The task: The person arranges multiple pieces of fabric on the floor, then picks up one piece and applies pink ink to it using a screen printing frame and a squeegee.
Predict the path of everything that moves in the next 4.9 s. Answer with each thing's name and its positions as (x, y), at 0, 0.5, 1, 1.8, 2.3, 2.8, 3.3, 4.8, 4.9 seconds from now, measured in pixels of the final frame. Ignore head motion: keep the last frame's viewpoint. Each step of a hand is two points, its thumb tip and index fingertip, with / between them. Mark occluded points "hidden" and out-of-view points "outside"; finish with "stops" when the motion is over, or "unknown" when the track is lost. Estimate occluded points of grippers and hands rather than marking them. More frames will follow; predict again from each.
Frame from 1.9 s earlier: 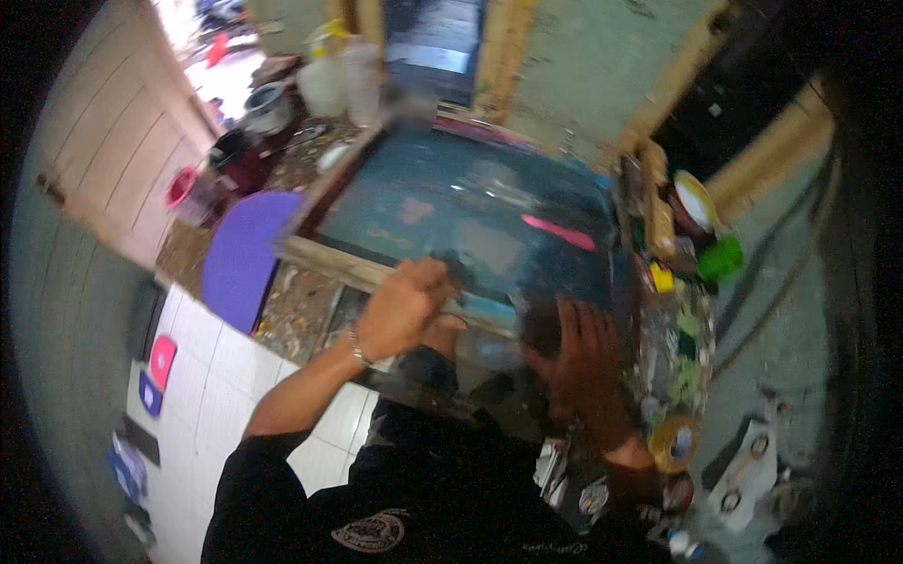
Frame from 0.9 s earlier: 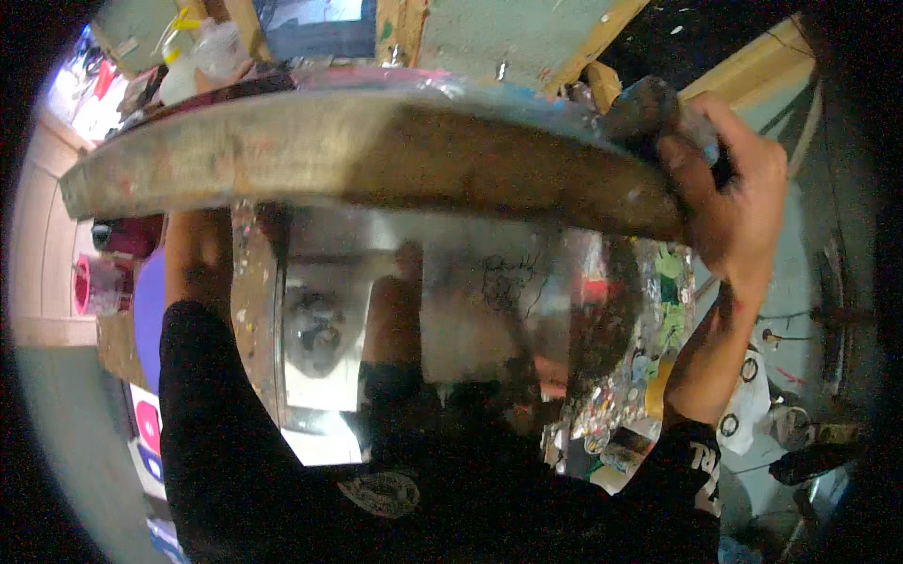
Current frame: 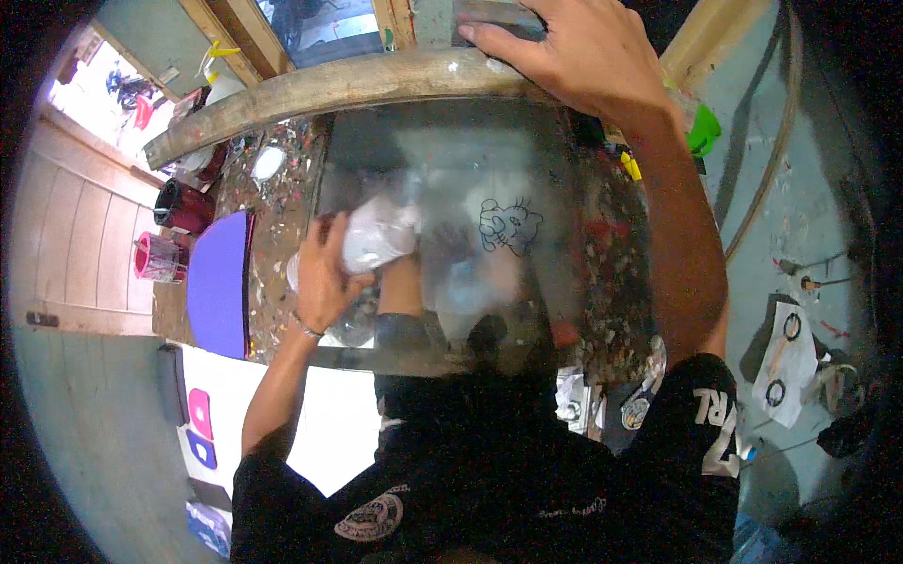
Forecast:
wooden screen printing frame: (395, 78) (421, 87) (331, 98) (367, 147) (413, 137) (447, 166) (455, 188) (363, 247) (365, 245)
small squeegee: (501, 21) (504, 31) (526, 43) (511, 186) (505, 201) (490, 247) (496, 257) (514, 236) (517, 235)
translucent plastic squeeze bottle: (364, 240) (380, 244) (281, 206) (192, 160) (211, 153) stops
left hand: (367, 274)/(335, 212) (390, 262)/(395, 209) (318, 216)/(264, 196) (220, 160)/(191, 158) (386, 279)/(361, 129) (453, 285)/(481, 232) (449, 299)/(469, 256) (474, 260)/(488, 197) (477, 260)/(490, 197)
right hand: (485, 37)/(550, 37) (487, 55)/(555, 47) (499, 45)/(543, 30) (501, 213)/(537, 154) (488, 225)/(529, 174) (466, 276)/(500, 234) (695, 266)/(703, 248) (508, 271)/(520, 229) (510, 265)/(523, 224)

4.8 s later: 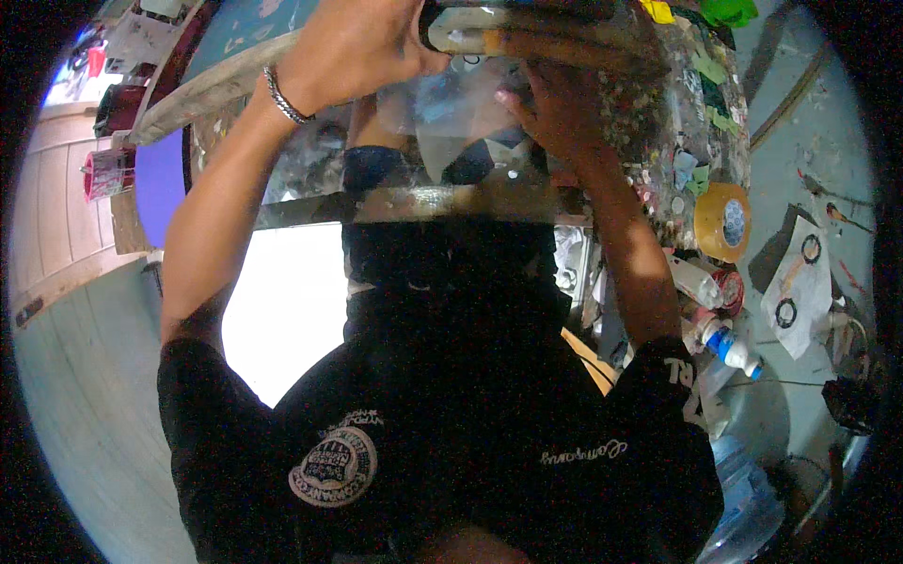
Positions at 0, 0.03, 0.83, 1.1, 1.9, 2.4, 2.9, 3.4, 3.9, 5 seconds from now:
wooden screen printing frame: (282, 42) (284, 40) (227, 65) (442, 21) (452, 20) (455, 20) (435, 11) (464, 17) (452, 19) (452, 11)
small squeegee: (501, 14) (505, 14) outside outside outside outside outside outside outside outside
left hand: (444, 47)/outside (447, 47)/outside (412, 27)/outside (427, 48)/outside (452, 66)/outside (424, 40)/outside (398, 31)/outside (429, 35)/outside (419, 43)/outside (408, 45)/outside
right hand: (498, 92)/(512, 45) (500, 85)/(517, 38) (450, 37)/(481, 40) (436, 77)/(463, 61) (430, 74)/(457, 48) (446, 74)/(445, 66) (422, 72)/(450, 64) (489, 60)/(523, 69) (509, 106)/(534, 93) (471, 62)/(484, 33)

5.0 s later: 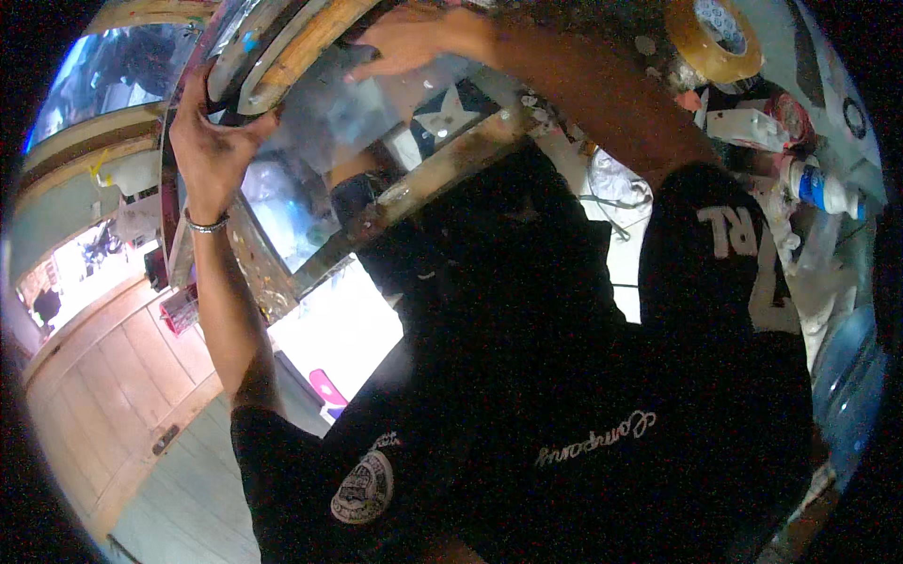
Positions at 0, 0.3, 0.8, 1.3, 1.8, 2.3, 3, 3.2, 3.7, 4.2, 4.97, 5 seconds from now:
wooden screen printing frame: (275, 63) (275, 60) (281, 50) (277, 61) (281, 9) (262, 24) (256, 32) (264, 25) (247, 68) (246, 65) (238, 51) (235, 47)
small squeegee: (248, 45) (256, 47) (266, 36) (261, 44) (293, 43) (297, 47) (276, 46) (266, 39) (227, 52) (251, 41) (308, 53) (308, 47)
light green rag: hidden (368, 45) (363, 65) (465, 9) outside outside stops
light green rag: hidden hidden hidden hidden outside outside outside outside outside (363, 84) hidden hidden
left hand: (271, 110)/(233, 61) (278, 104)/(239, 57) (288, 96)/(245, 49) (279, 103)/(240, 56) (293, 102)/(257, 57) (294, 116)/(260, 64) (279, 114)/(240, 64) (271, 107)/(232, 57) (255, 107)/(213, 51) (270, 99)/(231, 45) (300, 117)/(262, 65) (300, 117)/(262, 64)
right hand: (353, 68)/(358, 34) (371, 113)/(354, 64) (370, 123)/(369, 71) (392, 42)/(427, 10) (437, 40)/(439, 34) outside unknown

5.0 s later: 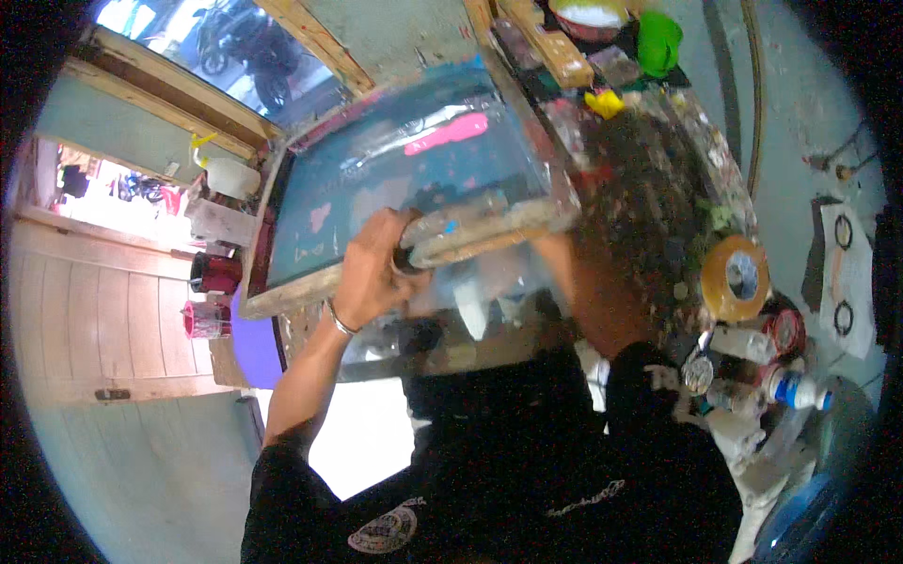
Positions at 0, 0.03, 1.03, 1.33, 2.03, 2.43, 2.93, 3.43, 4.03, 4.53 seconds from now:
wooden screen printing frame: (402, 183) (402, 178) (409, 191) (410, 200) (429, 176) (439, 173) (427, 167) (428, 163) (406, 174) (352, 193)
small squeegee: (454, 223) (456, 218) (403, 166) (402, 176) (430, 187) (436, 186) (431, 188) (424, 189) (453, 176) (457, 179)
light green rag: hidden hidden (486, 217) hidden hidden hidden hidden hidden (676, 137) (670, 152)
left hand: (425, 267)/(419, 213) (425, 267)/(420, 212) (402, 237)/(386, 166) (399, 237)/(382, 172) (406, 244)/(394, 183) (413, 244)/(404, 182) (405, 244)/(395, 188) (404, 250)/(395, 193) (419, 238)/(412, 177) (423, 235)/(412, 177)
right hand: (468, 231)/(472, 201) (464, 230)/(469, 200) (475, 287)/(480, 232) (441, 254)/(468, 230) (489, 280)/(487, 230) (523, 273)/(527, 224) (420, 259)/(425, 221) (429, 232)/(436, 204) (656, 176)/(657, 158) (443, 297)/(445, 285)

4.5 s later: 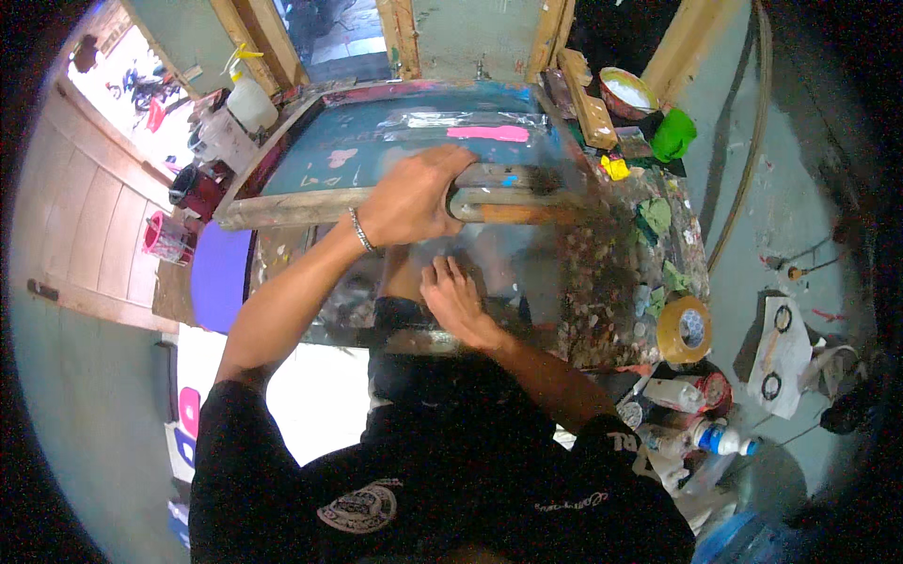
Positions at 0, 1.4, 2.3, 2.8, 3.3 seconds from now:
wooden screen printing frame: (409, 155) (402, 175) (405, 177) (406, 179) (410, 183)
small squeegee: (505, 178) (474, 245) (489, 140) (476, 154) (474, 156)
left hand: (455, 215)/(471, 162) (385, 285)/(377, 246) (392, 286)/(383, 260) (394, 285)/(381, 260) (395, 288)/(383, 267)
right hand: (426, 284)/(433, 272) (488, 259)/(478, 230) (505, 154)/(496, 133) (496, 159)/(489, 142) (493, 162)/(484, 148)

